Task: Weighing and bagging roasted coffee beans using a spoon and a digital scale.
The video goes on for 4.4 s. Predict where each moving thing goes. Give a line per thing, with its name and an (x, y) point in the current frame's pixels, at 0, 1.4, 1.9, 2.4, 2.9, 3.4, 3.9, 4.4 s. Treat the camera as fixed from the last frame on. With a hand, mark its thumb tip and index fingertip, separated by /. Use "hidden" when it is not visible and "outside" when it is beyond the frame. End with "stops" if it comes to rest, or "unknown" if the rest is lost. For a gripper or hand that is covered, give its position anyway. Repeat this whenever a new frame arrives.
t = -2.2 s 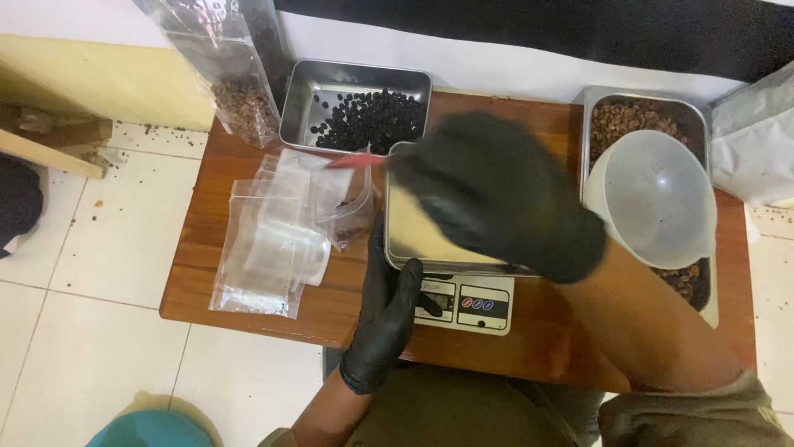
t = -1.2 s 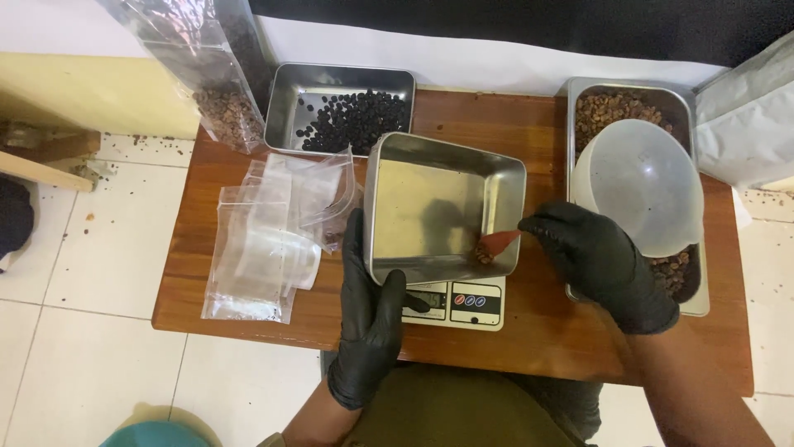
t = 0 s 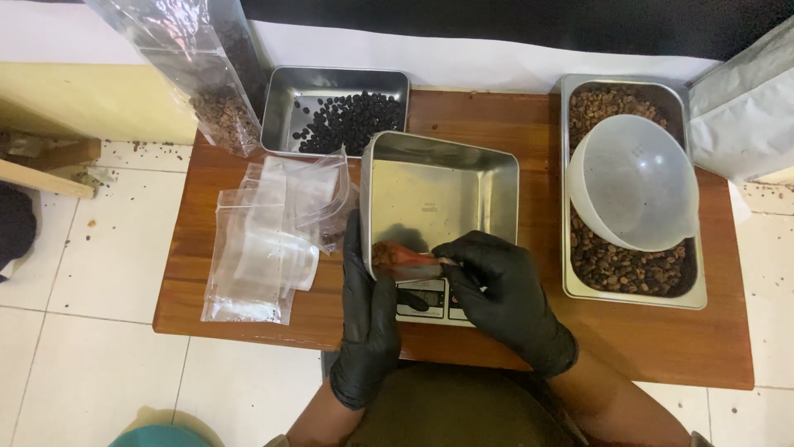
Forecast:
empty steel tray: (440, 205) (433, 206) (394, 224) (451, 209) stops
red spoon: (404, 257) (410, 174) (320, 165) (501, 230) (486, 239) stops
small zip bag of brown beans: (324, 205) (324, 205) (324, 205) (324, 205) (324, 205) (298, 247) (454, 344) (468, 318)
left hand: (382, 272)/(352, 222) (385, 268)/(344, 214) (384, 253)/(358, 205) (389, 254)/(372, 223) (326, 262)/(245, 234) (257, 258)/(274, 225) (439, 392)/(431, 328) (425, 344)/(430, 337)
right hand: (444, 262)/(434, 260) (455, 158)/(445, 155) (374, 155)/(353, 158) (539, 231)/(532, 224) (554, 270)/(571, 245) (513, 333)/(502, 320) (473, 363)/(471, 352) (485, 356)/(492, 342)

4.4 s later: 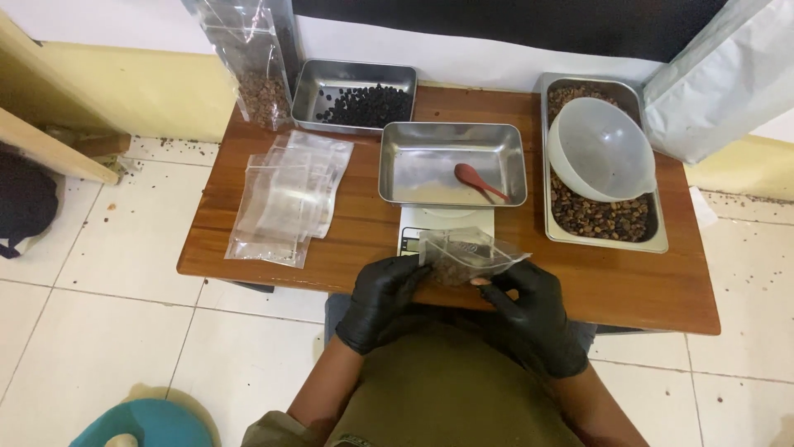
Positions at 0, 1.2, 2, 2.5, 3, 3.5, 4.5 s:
small zip bag of brown beans: (464, 258) (478, 272) (466, 264) (463, 264) (462, 264) (473, 276) (462, 275)
left hand: (427, 270)/(431, 263) (461, 271)/(462, 260) (431, 247)/(438, 246) (448, 252)/(447, 247) (454, 251)/(452, 247) (459, 253)/(458, 253) (439, 260)/(454, 251)
right hand: (479, 281)/(485, 270) (464, 284)/(471, 250) (486, 257)/(490, 243) (472, 254)/(475, 239) (481, 258)/(477, 243) (465, 274)/(469, 255) (475, 272)/(464, 249)

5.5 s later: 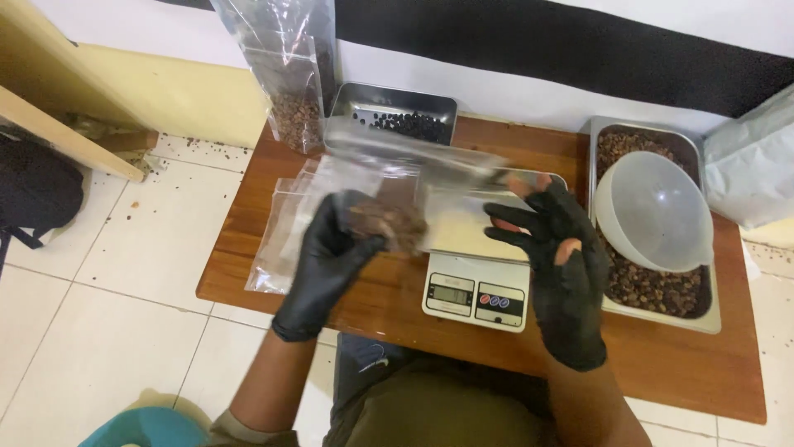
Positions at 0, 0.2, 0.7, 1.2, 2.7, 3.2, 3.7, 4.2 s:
empty steel tray: (478, 217) (478, 217) (478, 217) (478, 217) (478, 217) (487, 211) (489, 213) (528, 148)
red spoon: (515, 230) (515, 230) (515, 230) (515, 230) (515, 230) (511, 214) (501, 291) (521, 235)
small zip bag of brown beans: (397, 186) (304, 137) (249, 123) (271, 120) (290, 128) stops
clear zip bag: (279, 242) (279, 242) (279, 242) (279, 242) (322, 265) (367, 256) (364, 249) (373, 218)
left hand: (389, 241)/(367, 194) (314, 185)/(293, 149) (261, 157)/(251, 134) (272, 148)/(279, 122) (311, 224)/(305, 226) (363, 230)/(370, 216) (388, 184)/(370, 211) (384, 166)/(386, 161)
right hand: (577, 240)/(545, 179) (578, 239)/(553, 198) (590, 258)/(576, 229) (619, 267)/(608, 245) (542, 247)/(551, 225) (517, 236)/(528, 219) (522, 268)/(518, 271) (535, 212)/(534, 207)

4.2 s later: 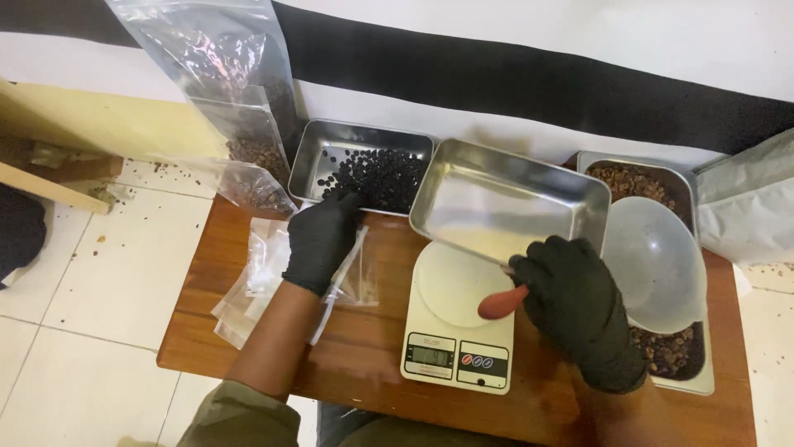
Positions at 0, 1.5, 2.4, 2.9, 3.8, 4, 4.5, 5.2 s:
empty steel tray: (509, 209) (491, 187) (509, 192) stops
steel tray of dark beans: (363, 168) (361, 310) (406, 302) (418, 305) (454, 295) (466, 291) (475, 285) (475, 285)
red spoon: (504, 302) (487, 241) (504, 244) (579, 383) (595, 424) outside (510, 432) (484, 429)
clear zip bag: (345, 276) (349, 423) (384, 416) (395, 416) (430, 407) (443, 402) (450, 436) (433, 380)
left hand: (356, 216)/(358, 211) (345, 362)/(352, 362) (383, 348)/(398, 350) (393, 348)/(408, 353) (432, 339)/(447, 346) (440, 340)/(459, 343) (438, 363)/(432, 347) (464, 404)/(434, 337)
right hand: (518, 275)/(517, 270) (493, 235)/(504, 232) (535, 238)/(543, 240) (553, 373)/(592, 354) (586, 383)/(609, 367) (550, 426)/(558, 405) outside/(493, 412) (435, 411)/(479, 428)

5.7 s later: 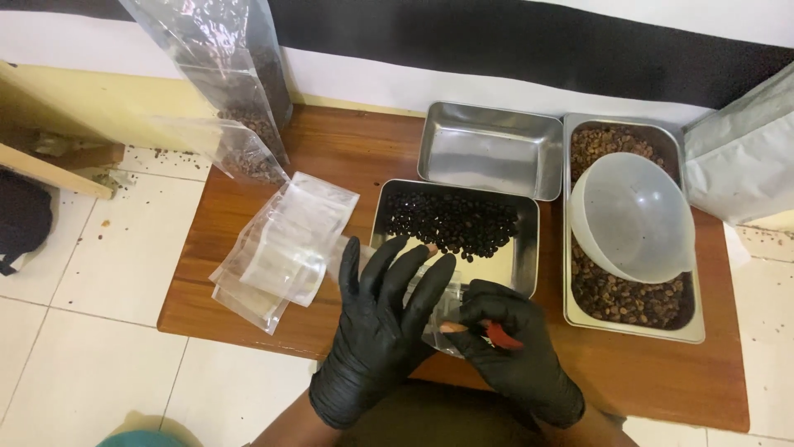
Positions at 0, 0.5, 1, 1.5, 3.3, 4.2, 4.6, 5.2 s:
red spoon: (501, 335) (539, 322) (538, 355) (560, 346) (556, 360) (522, 201) (502, 215) (489, 203)
clear zip bag: (440, 317) (455, 337) (448, 316) (412, 270) (449, 280) (425, 191) (430, 139) (403, 161)
left hand: (455, 310)/(445, 262) (480, 345)/(453, 282) (433, 292)/(455, 257) (483, 371)/(451, 321) (488, 311)/(511, 290) (445, 213)/(412, 132) (456, 163)/(409, 93) (424, 183)/(390, 116)
right hand: (441, 324)/(461, 337) (463, 312)/(450, 281) (466, 329)/(463, 323) (468, 319)/(474, 303) (497, 323)/(488, 301) (544, 213)/(519, 193) (524, 220)/(516, 200) (516, 222)/(504, 199)

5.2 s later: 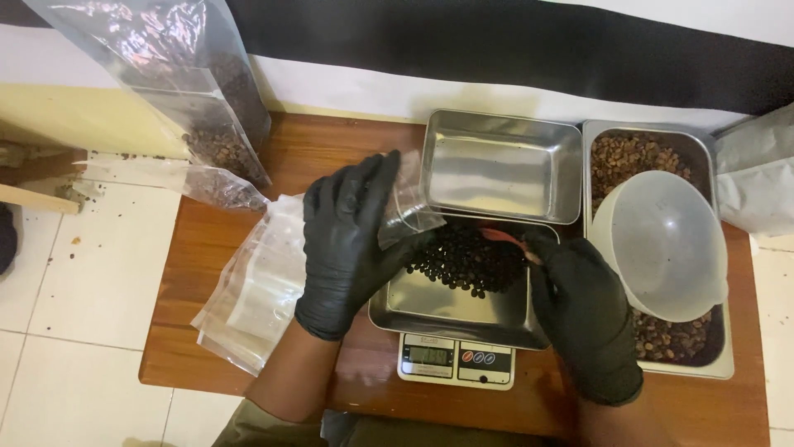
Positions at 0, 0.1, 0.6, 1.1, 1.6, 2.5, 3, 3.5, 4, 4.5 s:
red spoon: (506, 240) (497, 243) (482, 246) (461, 257) (491, 237) (497, 236) (481, 238) (471, 259) (475, 249) (470, 239)
clear zip bag: (409, 205) (417, 210) (423, 244) (439, 251) stops
left hand: (434, 228)/(392, 154) (430, 240)/(408, 163) (430, 278)/(425, 194) (444, 290)/(440, 204) (442, 283)/(431, 194) (437, 282)/(430, 196) (435, 284)/(431, 196) (440, 283)/(431, 196) stops
right hand: (538, 262)/(524, 236) (524, 263)/(518, 241) (500, 249)/(510, 250) (496, 268)/(491, 253) (508, 254)/(512, 237) (514, 257)/(523, 251) (503, 249)/(504, 239) (489, 266)/(496, 259) (503, 263)/(500, 242) (488, 261)/(487, 243)

